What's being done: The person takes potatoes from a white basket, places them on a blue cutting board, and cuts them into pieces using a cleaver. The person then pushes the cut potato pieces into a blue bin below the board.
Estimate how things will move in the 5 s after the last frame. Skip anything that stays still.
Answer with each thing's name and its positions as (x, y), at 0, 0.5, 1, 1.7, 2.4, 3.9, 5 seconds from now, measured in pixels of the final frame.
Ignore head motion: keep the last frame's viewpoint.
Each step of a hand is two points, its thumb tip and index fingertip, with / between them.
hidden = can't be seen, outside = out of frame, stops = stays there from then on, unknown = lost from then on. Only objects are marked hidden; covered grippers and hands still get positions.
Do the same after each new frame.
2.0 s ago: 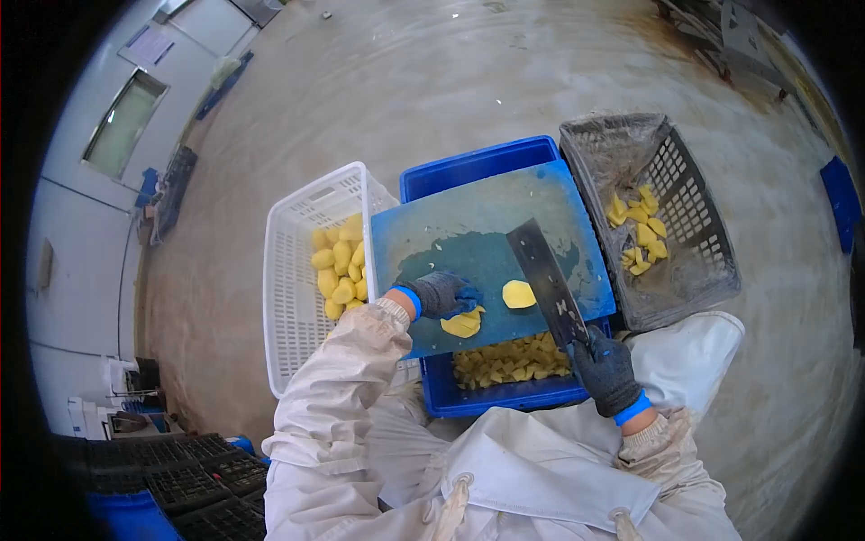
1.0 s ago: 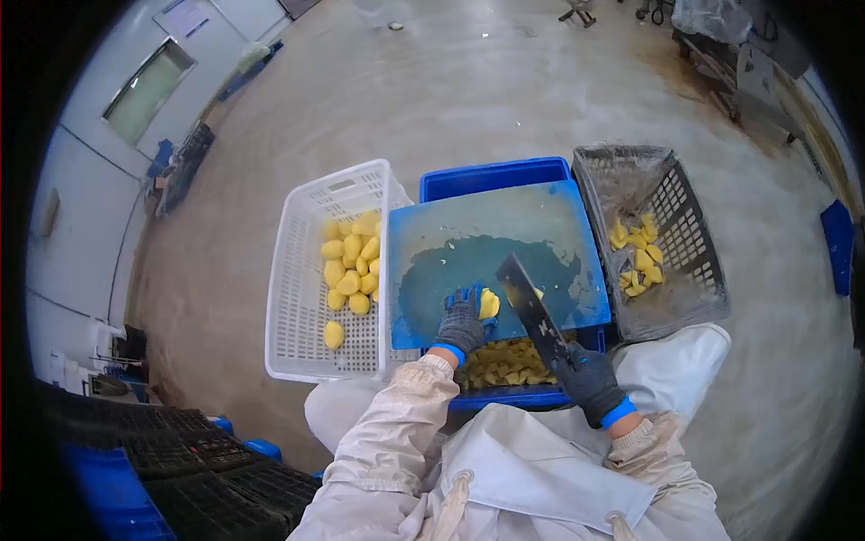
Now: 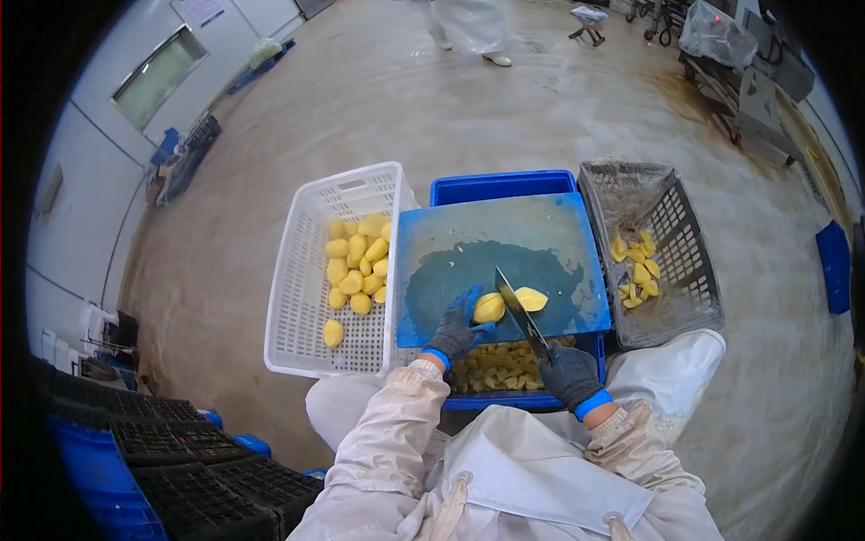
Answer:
steel cleaver: (520, 312) (510, 316) (505, 321) (494, 316) (501, 320) stops
right hand: (545, 355)/(551, 357) (537, 366)/(544, 367) (531, 372)/(538, 373) stops

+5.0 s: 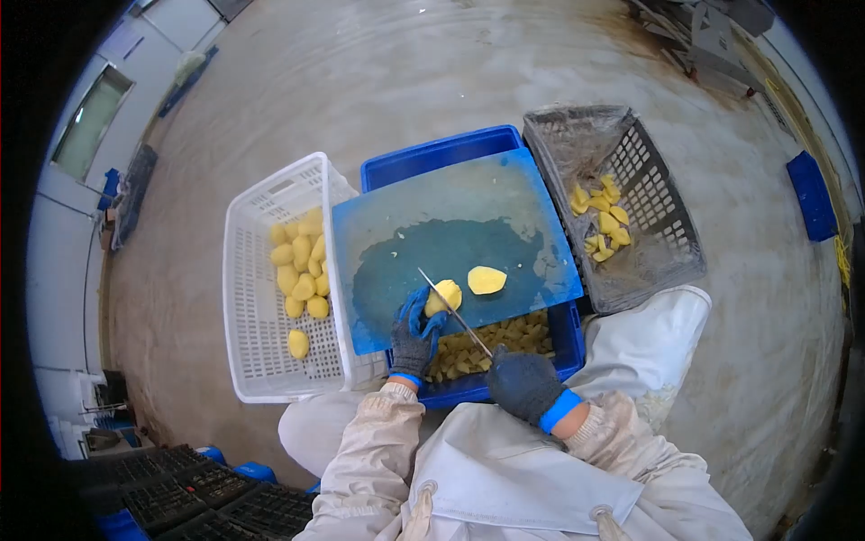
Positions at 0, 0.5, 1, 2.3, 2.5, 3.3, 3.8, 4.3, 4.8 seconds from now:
steel cleaver: (454, 312) (526, 277) (566, 263) (461, 302) (457, 304) (439, 314) (498, 294) (470, 317) (480, 306)
small peeled potato half: (487, 280) (487, 280) (487, 280) (432, 293) (432, 294) (435, 290) (441, 296) (442, 299) (448, 296)
left hand: (440, 318)/(424, 293) (426, 279)/(417, 256) (449, 323)/(458, 302) (426, 303)/(413, 284) (427, 301)/(416, 285) (420, 299)/(414, 292) (428, 298)/(446, 274) (439, 312)/(432, 289) (439, 300)/(431, 280)
right hand: (496, 372)/(501, 364) (554, 341)/(556, 325) (573, 322)/(570, 315) (501, 347)/(508, 344) (494, 351)/(504, 347) (472, 370)/(480, 359) (518, 358)/(527, 347) (502, 368)/(511, 362) (508, 366)/(509, 353)

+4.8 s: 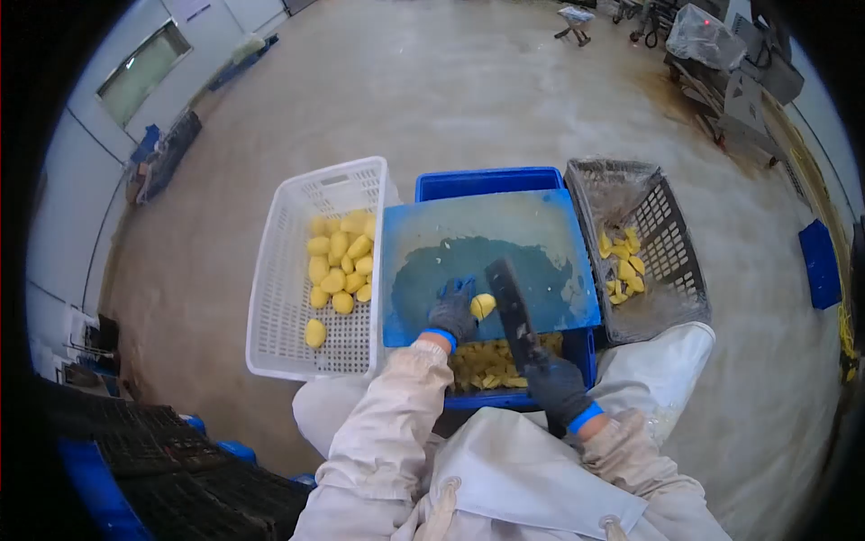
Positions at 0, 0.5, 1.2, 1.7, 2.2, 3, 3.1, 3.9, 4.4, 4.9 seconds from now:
steel cleaver: (514, 315) (540, 273) (548, 284) (538, 280) (517, 288) (480, 295) (478, 293) (450, 282) (487, 308) (449, 301)
long peeled potato: hidden hidden hidden (325, 247) (464, 301) (467, 301) (467, 299) (449, 308) stops
left hand: (474, 308)/(470, 288) (411, 264)/(406, 250) (349, 294)/(331, 272) (320, 236)/(332, 233) (474, 288)/(453, 282) (456, 282)/(453, 279) (456, 281)/(453, 281) (429, 292)/(426, 290) (436, 318)/(424, 301) (439, 314)/(428, 299)
right hand: (531, 372)/(533, 362) (556, 323)/(561, 314) (552, 329)/(556, 323) (551, 331)/(554, 319) (527, 342)/(534, 332) (499, 355)/(504, 352) (500, 353)/(504, 352) (478, 334)/(482, 329) (507, 363)/(515, 358) (472, 360)/(480, 349)

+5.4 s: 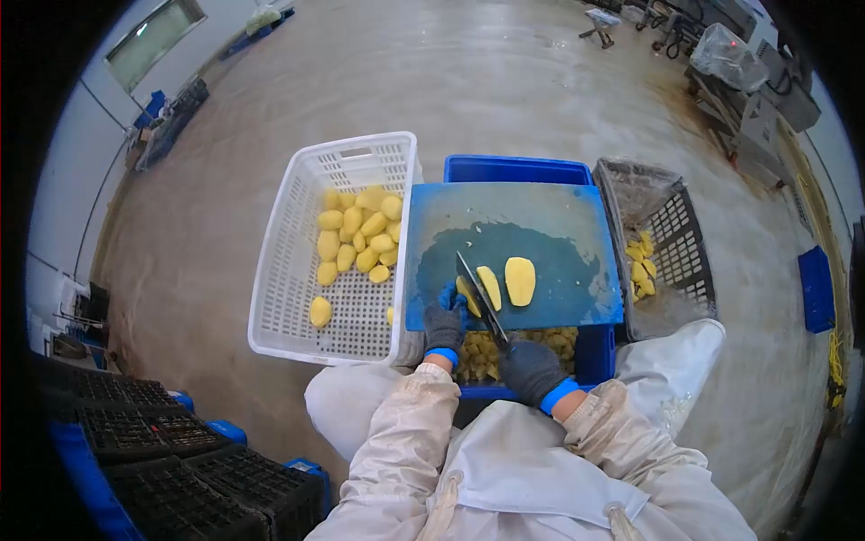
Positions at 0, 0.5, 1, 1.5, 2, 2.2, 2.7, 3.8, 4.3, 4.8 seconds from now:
steel cleaver: (481, 299) (554, 288) (550, 308) (517, 307) (508, 317) (511, 310) (609, 293) (527, 295) (508, 277) (498, 295)
long peeled potato: (477, 292) (484, 295) (500, 302) (496, 304) (498, 305) (494, 306) (544, 360) hidden hidden hidden
long peeled potato half: (519, 281) (519, 281) (519, 281) (519, 281) (519, 281) (519, 281) (519, 281) (499, 291) stops
left hand: (461, 295)/(451, 281) (466, 297)/(492, 257) (497, 320)/(483, 288) (498, 327)/(477, 294) (492, 325)/(474, 298) (496, 322)/(473, 289) (541, 352)/(543, 320) (491, 301)/(475, 284) stops
right hand: (505, 355)/(512, 347) (563, 353)/(566, 340) (568, 365)/(570, 356) (543, 358)/(547, 350) (533, 366)/(540, 363) (533, 356)/(539, 351) (608, 351)/(604, 342) (561, 337)/(564, 336) (543, 319)/(547, 320) (541, 335)/(545, 336)

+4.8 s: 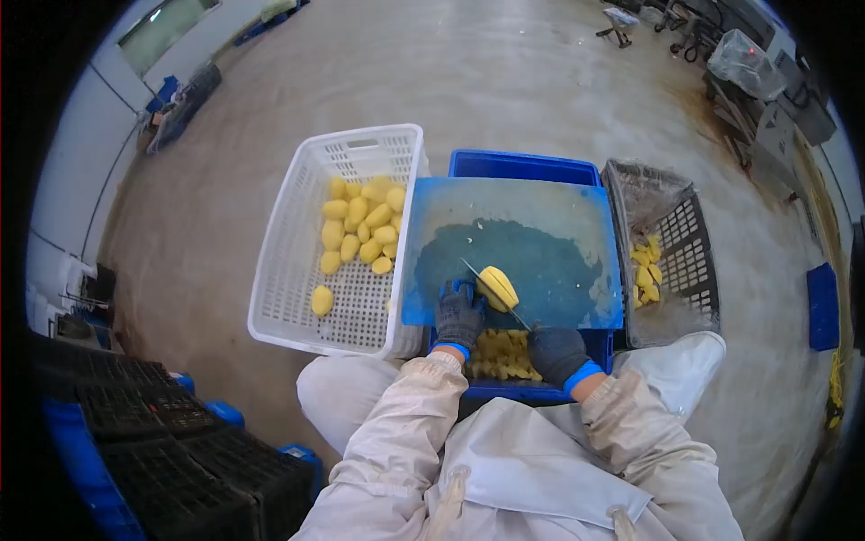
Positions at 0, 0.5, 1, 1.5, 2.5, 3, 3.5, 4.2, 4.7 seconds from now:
steel cleaver: (495, 293) (577, 292) (543, 305) (528, 304) (545, 304) (553, 266) (551, 261) (545, 259) (567, 284)
long peeled potato half: (496, 288) (511, 292) (512, 298) (516, 295) (519, 311) hidden hidden hidden hidden
large peeled potato: hidden hidden hidden hidden hidden (332, 234) (332, 234) (356, 209) (488, 284)
left hand: (482, 298)/(472, 283) (496, 304)/(507, 271) (507, 314)/(495, 284) (503, 311)/(495, 287) (501, 321)/(497, 288) (351, 272)/(350, 253) (320, 301)/(310, 297) (366, 218)/(364, 208) (503, 265)/(486, 258)
right hand: (536, 337)/(540, 338) (585, 360)/(583, 344) (561, 361)/(565, 357) (549, 365)/(555, 361) (591, 330)/(587, 322) (590, 306)/(593, 303) (577, 292)/(580, 290) (574, 294)/(580, 289) (580, 343)/(581, 326)

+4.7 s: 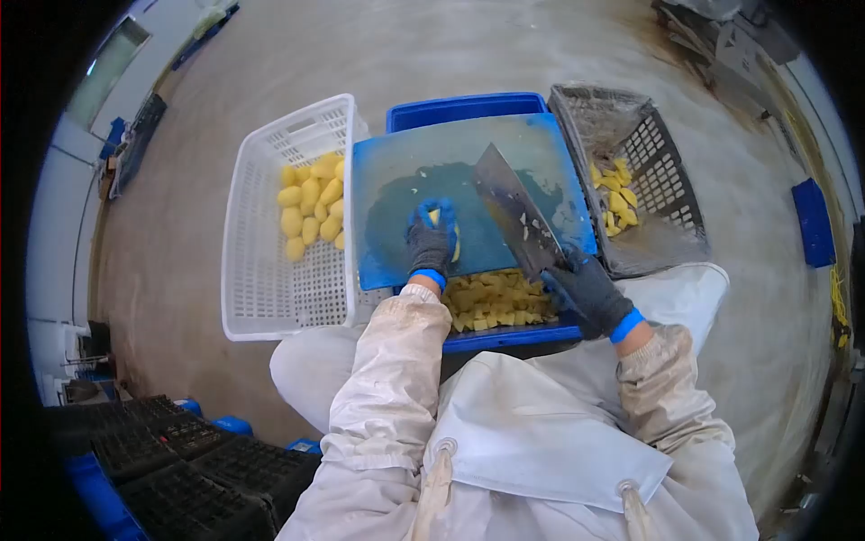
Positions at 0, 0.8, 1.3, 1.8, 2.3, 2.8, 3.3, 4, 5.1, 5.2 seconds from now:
steel cleaver: (518, 212) (456, 230) (452, 230) (457, 227) (456, 212) (430, 191) (424, 207) (559, 226) (442, 228) (440, 241)
large peeled potato: (443, 233) (439, 238) (442, 238) (444, 237) (447, 234) (450, 233) (431, 249) (440, 247) stops
left hand: (450, 208)/(433, 205) (418, 211)/(417, 209) (416, 213)/(419, 218) (421, 210)/(421, 215) (430, 213)/(427, 211) (433, 221)/(430, 218) (407, 223)/(400, 221) (444, 262)/(431, 220) (438, 265)/(416, 239) (437, 263)/(415, 236)
right hand: (545, 273)/(544, 256) (485, 300)/(490, 285) (487, 302)/(490, 287) (490, 297)/(498, 288) (485, 276)/(499, 267) (456, 247)/(468, 242) (448, 271)/(459, 258) (558, 298)/(563, 288) (477, 295)/(491, 286) (475, 299)/(489, 290)

